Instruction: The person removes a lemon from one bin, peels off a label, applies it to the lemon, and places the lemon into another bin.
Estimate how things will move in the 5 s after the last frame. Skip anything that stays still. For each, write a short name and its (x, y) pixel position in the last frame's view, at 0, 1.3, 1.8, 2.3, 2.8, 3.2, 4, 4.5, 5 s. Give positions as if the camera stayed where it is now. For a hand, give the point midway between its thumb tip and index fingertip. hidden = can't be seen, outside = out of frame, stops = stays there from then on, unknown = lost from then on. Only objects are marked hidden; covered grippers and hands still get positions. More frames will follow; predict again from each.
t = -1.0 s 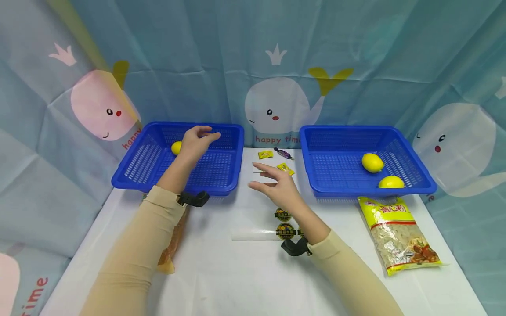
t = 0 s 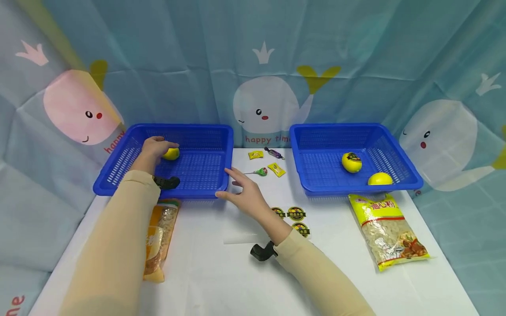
yellow lemon: hidden (190, 147) (222, 164) (247, 181) (263, 184) stops
right hand: (215, 180) (217, 180) (232, 174) (250, 182) (264, 185) (263, 186) (261, 187) (261, 187) (267, 187)

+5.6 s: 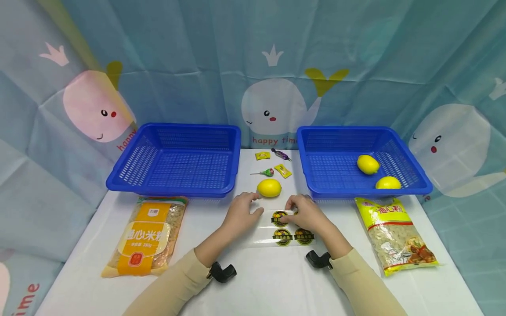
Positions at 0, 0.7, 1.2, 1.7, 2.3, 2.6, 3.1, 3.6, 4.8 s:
round black and gold sticker: (280, 219) (275, 216) (273, 217) (272, 219) (271, 223) (270, 224) (269, 225) (268, 223) (270, 221)
glossy sticker backing sheet: (271, 228) (268, 224) (267, 225) (267, 226) (265, 228) (263, 228) (259, 228) (261, 228) (260, 224)
left hand: (257, 204) (266, 212) (268, 215) (268, 217) (267, 217) (265, 219) (264, 221) (264, 218) (265, 217)
right hand: (279, 217) (273, 215) (274, 213) (272, 215) (270, 217) (269, 219) (268, 219) (268, 217) (273, 220)

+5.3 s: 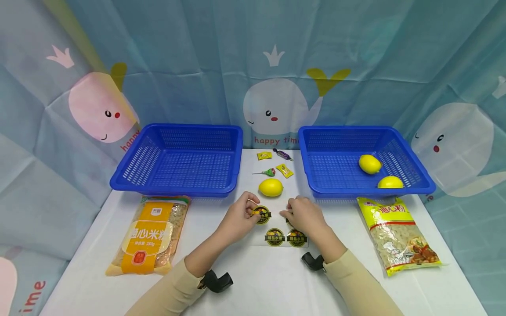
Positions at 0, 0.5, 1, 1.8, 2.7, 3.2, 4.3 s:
yellow lemon: (270, 188) (270, 188) (272, 196) (272, 205) (272, 203) (271, 203) (280, 202)
round black and gold sticker: (262, 214) (262, 214) (259, 212) (260, 209) (265, 209) (269, 208) (278, 208)
left hand: (255, 211) (257, 212) (257, 207) (258, 205) (260, 209) (261, 209) (267, 200)
right hand: (280, 215) (273, 185) (265, 191) (266, 202) (267, 201) (269, 200) (278, 200)

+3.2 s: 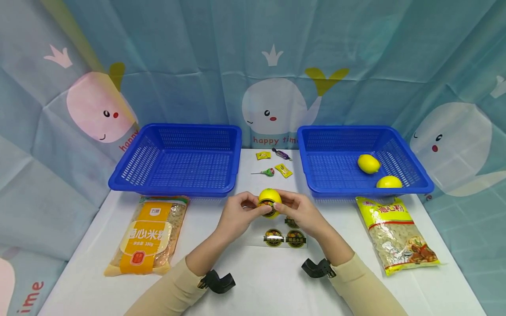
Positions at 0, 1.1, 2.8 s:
yellow lemon: (270, 203) (278, 202) (305, 182)
round black and gold sticker: (268, 208) (276, 208) (307, 183)
left hand: (260, 209) (265, 200) (299, 179)
right hand: (267, 200) (277, 200) (420, 176)

